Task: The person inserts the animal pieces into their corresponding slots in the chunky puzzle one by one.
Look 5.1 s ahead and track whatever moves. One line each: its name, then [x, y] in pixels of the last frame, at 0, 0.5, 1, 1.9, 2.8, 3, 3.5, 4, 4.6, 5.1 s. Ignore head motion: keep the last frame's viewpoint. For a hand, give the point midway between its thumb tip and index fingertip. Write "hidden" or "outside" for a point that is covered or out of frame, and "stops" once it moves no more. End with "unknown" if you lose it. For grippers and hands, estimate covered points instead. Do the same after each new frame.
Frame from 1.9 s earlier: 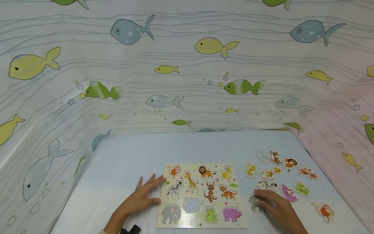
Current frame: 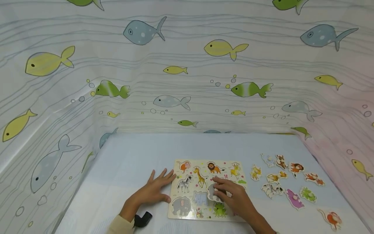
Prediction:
gray elephant puzzle piece: [214, 193] [191, 197] [180, 204] [179, 207] [178, 207] [178, 207] [181, 207] stops
right hand: [211, 192] [187, 195] [174, 202] [172, 205] [172, 206] [172, 205] [179, 197] [216, 185] [274, 183] [322, 200]

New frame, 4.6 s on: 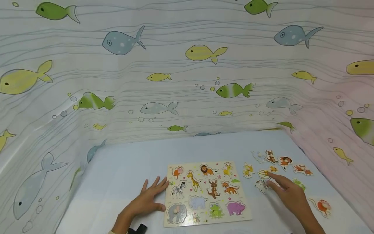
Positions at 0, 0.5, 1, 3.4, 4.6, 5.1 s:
orange monkey puzzle piece: [323, 206] [323, 206] [319, 204] [308, 191] [227, 164] [208, 164]
right hand: [265, 178] [311, 190] [319, 199] [308, 187] [227, 166] [207, 165]

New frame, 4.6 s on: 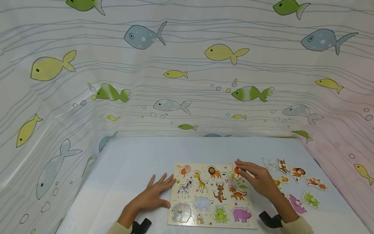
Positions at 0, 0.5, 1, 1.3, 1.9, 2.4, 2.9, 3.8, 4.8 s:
orange monkey puzzle piece: [237, 170] [218, 168] [199, 165] [191, 164] [185, 167] [183, 171] [183, 171] [182, 171] [186, 171]
right hand: [235, 170] [215, 168] [197, 165] [188, 164] [182, 166] [179, 170] [179, 170] [179, 171] [190, 164]

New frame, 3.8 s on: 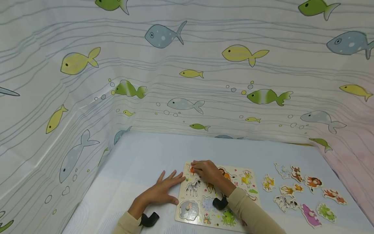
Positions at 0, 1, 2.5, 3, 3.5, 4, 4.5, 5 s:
orange tiger puzzle piece: [335, 196] [335, 196] [335, 196] [335, 192] [334, 191] [328, 185] [300, 175] [285, 176]
right hand: [189, 169] [200, 163] [339, 188] [336, 190] [336, 192] [326, 182] [296, 176] [280, 175]

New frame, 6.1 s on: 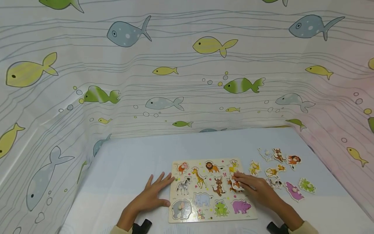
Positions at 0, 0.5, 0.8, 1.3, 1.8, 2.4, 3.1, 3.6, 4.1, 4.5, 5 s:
green frog puzzle piece: [307, 186] [307, 186] [307, 186] [307, 186] [307, 186] [307, 186] [307, 186] [305, 184] [306, 184] [302, 182] [280, 178]
right hand: [235, 183] [232, 184] [231, 185] [230, 186] [231, 184] [271, 176] [312, 182] [308, 184] [310, 184] [305, 179] [282, 178]

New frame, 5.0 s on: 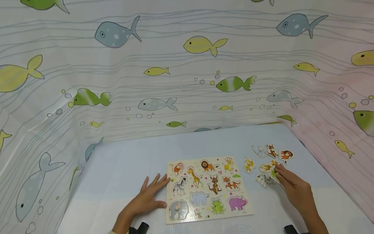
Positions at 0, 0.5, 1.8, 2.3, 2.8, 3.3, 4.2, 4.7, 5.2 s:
green frog puzzle piece: [274, 174] [248, 185] [217, 204] stops
right hand: [275, 173] [246, 184] [214, 204] [212, 206] [211, 206] [244, 175] [289, 150] [286, 152] [286, 153]

